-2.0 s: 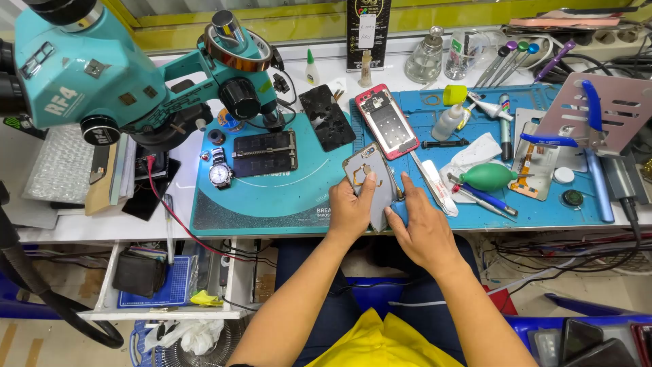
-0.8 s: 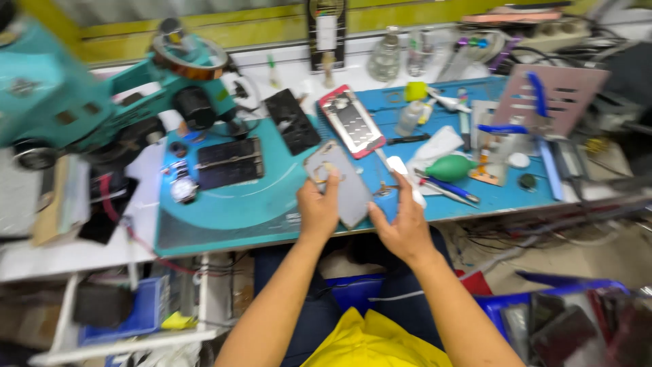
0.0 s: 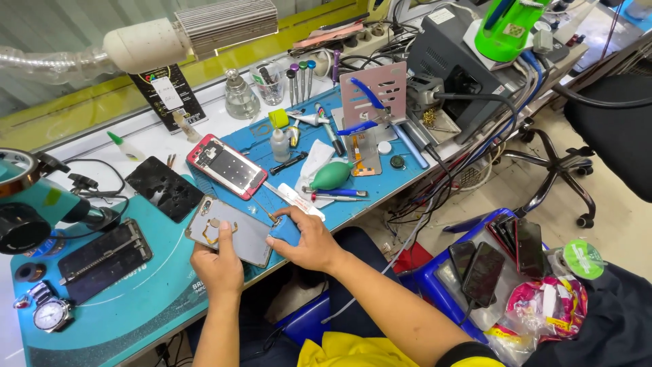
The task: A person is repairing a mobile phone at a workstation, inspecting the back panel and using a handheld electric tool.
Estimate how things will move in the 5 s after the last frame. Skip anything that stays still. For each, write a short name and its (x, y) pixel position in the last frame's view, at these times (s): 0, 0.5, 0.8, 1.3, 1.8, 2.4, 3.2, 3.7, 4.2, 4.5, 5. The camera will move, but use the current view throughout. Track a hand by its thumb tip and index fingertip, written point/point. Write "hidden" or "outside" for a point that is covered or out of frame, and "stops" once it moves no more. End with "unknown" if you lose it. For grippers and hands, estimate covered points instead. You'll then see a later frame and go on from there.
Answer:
blue handheld electric rotary tool: (285, 232) (284, 237) (282, 240) (280, 238) (279, 238) (278, 239) (275, 240) (268, 242) (272, 242) stops
left hand: (224, 222)/(224, 223) (218, 225)/(232, 231) (216, 226)/(232, 232) (218, 226)/(229, 232) (218, 226)/(228, 229) (217, 227)/(227, 228) (224, 226)/(231, 233) (212, 222)/(225, 242) (215, 228)/(223, 229) stops
right hand: (272, 242)/(276, 217) (267, 248)/(274, 220) (265, 251)/(272, 220) (264, 251)/(272, 218) (263, 251)/(272, 218) (263, 252)/(271, 218) (260, 249)/(267, 221) (252, 253)/(259, 225) (257, 252)/(265, 220) (259, 253)/(266, 220) (260, 249)/(268, 217)

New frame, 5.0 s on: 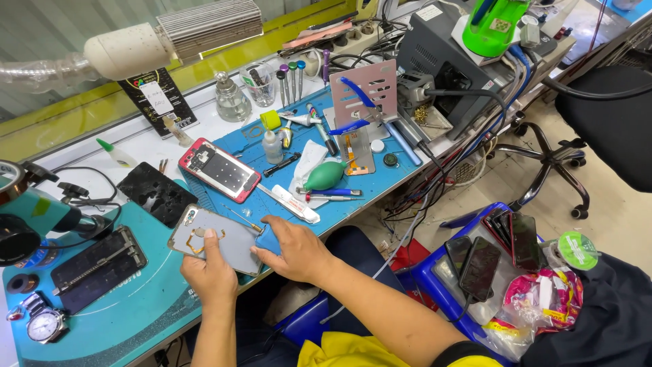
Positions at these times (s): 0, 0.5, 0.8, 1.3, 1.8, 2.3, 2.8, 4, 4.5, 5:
left hand: (208, 232)/(216, 231) (214, 229)/(225, 240) (218, 233)/(218, 235) (213, 231)/(222, 235) (215, 231)/(229, 249) (217, 231)/(227, 239) (214, 231)/(224, 231) (211, 228)/(223, 251) (220, 233)/(230, 239) (216, 228)/(226, 237)
right hand: (255, 251)/(263, 219) (259, 257)/(262, 225) (256, 254)/(260, 218) (258, 255)/(264, 219) (259, 255)/(265, 219) (259, 254)/(266, 218) (261, 253)/(268, 216) (248, 251)/(248, 217) (252, 252)/(254, 215) (255, 248)/(256, 212)

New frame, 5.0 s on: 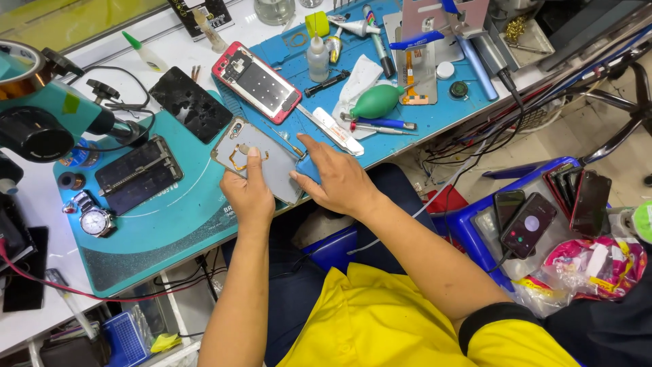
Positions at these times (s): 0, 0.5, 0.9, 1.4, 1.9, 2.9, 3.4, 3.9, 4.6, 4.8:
gray phone back panel: (257, 160) (260, 160) (259, 162) (255, 164) (259, 164) (290, 185) (294, 188) stops
left hand: (253, 148)/(263, 160) (255, 148)/(265, 160) (255, 149)/(266, 174) (247, 145)/(258, 174) (249, 148)/(261, 172) (276, 169)/(285, 157) (280, 172)/(287, 160) (281, 169)/(288, 157) stops
right hand: (294, 175)/(297, 135) (290, 180)/(292, 140) (292, 179)/(293, 139) (292, 179)/(293, 141) (293, 174)/(299, 136) (548, 249)/(541, 231) (541, 257)/(531, 239) (548, 258)/(552, 230) (542, 263)/(533, 242) (536, 263)/(527, 245)

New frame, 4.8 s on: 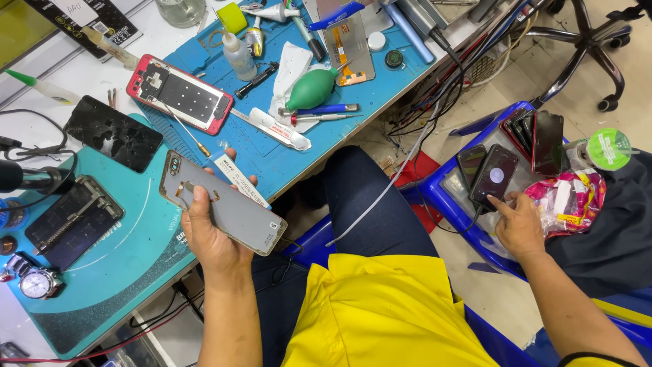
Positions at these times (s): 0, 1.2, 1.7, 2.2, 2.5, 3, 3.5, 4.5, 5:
gray phone back panel: (222, 203) (180, 224) (201, 195) (139, 233) (98, 273) (62, 298) (202, 199) (36, 267) (71, 255)
blue handheld electric rotary tool: (239, 179) (290, 168) (283, 178) (346, 128) (306, 163) (241, 202) (148, 257) (164, 246) (204, 184)
left hand: (202, 190)/(211, 173) (153, 196)/(172, 193) (208, 182)/(199, 184) (110, 227)/(110, 212) (57, 272)/(82, 255) (9, 303)/(22, 290) (194, 195)/(197, 179) (35, 248)/outside (48, 247)/(13, 214)
right hand: (503, 214)/(491, 199) (273, 150)/(281, 115) (275, 188)/(268, 137) (347, 102)/(347, 76) (296, 182)/(295, 126) (161, 255)/(126, 247) (222, 215)/(192, 142) (189, 220)/(149, 197) (207, 190)/(203, 144)

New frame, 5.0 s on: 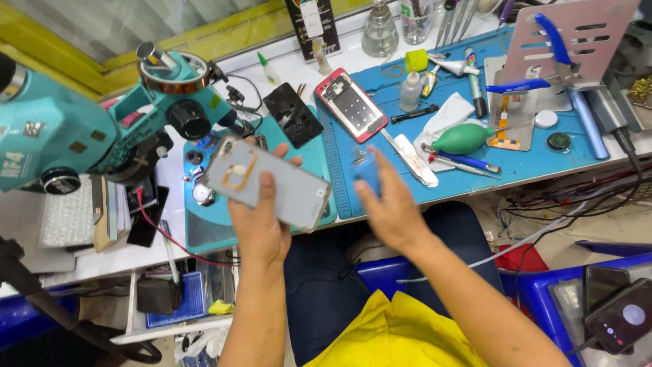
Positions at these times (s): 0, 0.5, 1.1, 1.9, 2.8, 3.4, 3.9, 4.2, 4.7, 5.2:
gray phone back panel: (267, 183) (325, 169) (327, 169) (325, 167) (378, 203) (363, 198) stops
blue handheld electric rotary tool: (368, 176) (414, 199) (413, 198) (426, 195) (413, 196) (397, 190) (399, 194) stops
black smartphone with call screen: (626, 318) (626, 318) (626, 318) (626, 318) (626, 318) (640, 312) (643, 316) (642, 316) (648, 323) (648, 321)
left hand: (265, 172)/(250, 143) (320, 151)/(319, 138) (321, 152)/(323, 141) (337, 164)/(309, 140) (362, 182)/(392, 179) (348, 178)/(374, 179) stops
right hand: (359, 182)/(369, 147) (400, 203)/(414, 177) (397, 205)/(413, 179) (399, 201)/(418, 177) (489, 237)/(488, 212) (635, 288)/outside (623, 285)/outside (618, 291)/outside (617, 296)/outside (616, 296)/outside

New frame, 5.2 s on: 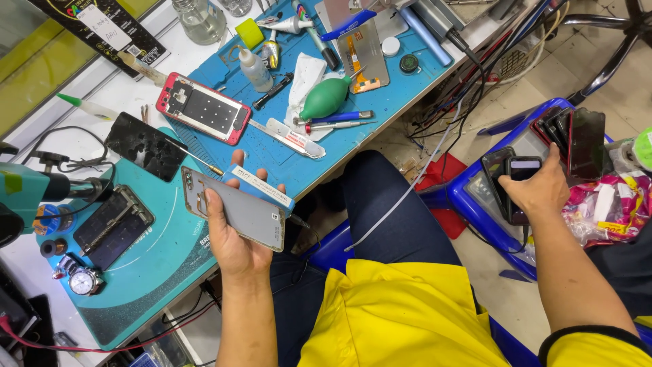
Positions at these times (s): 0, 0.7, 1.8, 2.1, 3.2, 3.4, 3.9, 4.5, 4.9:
gray phone back panel: (233, 209) (237, 204) (164, 204) (167, 209) (180, 213) (180, 225) stops
blue handheld electric rotary tool: (261, 191) hidden (292, 176) (289, 181) (287, 180) (285, 175) (273, 187) stops
black smartphone with call screen: (523, 189) (395, 264) stops
left hand: (210, 193)/(236, 184) (201, 189)/(235, 173) (183, 200)/(133, 183) (194, 198)/(141, 181) (215, 192)/(147, 181) (216, 190)/(156, 182) (221, 186)/(176, 184) (218, 185)/(176, 181) (216, 186)/(173, 178)
right hand: (503, 174)/(555, 145) (365, 164)/(358, 120) (277, 187)/(288, 159) (273, 193)/(285, 164) (269, 192)/(283, 161) (270, 186)/(284, 159) (259, 200)/(270, 168) stops

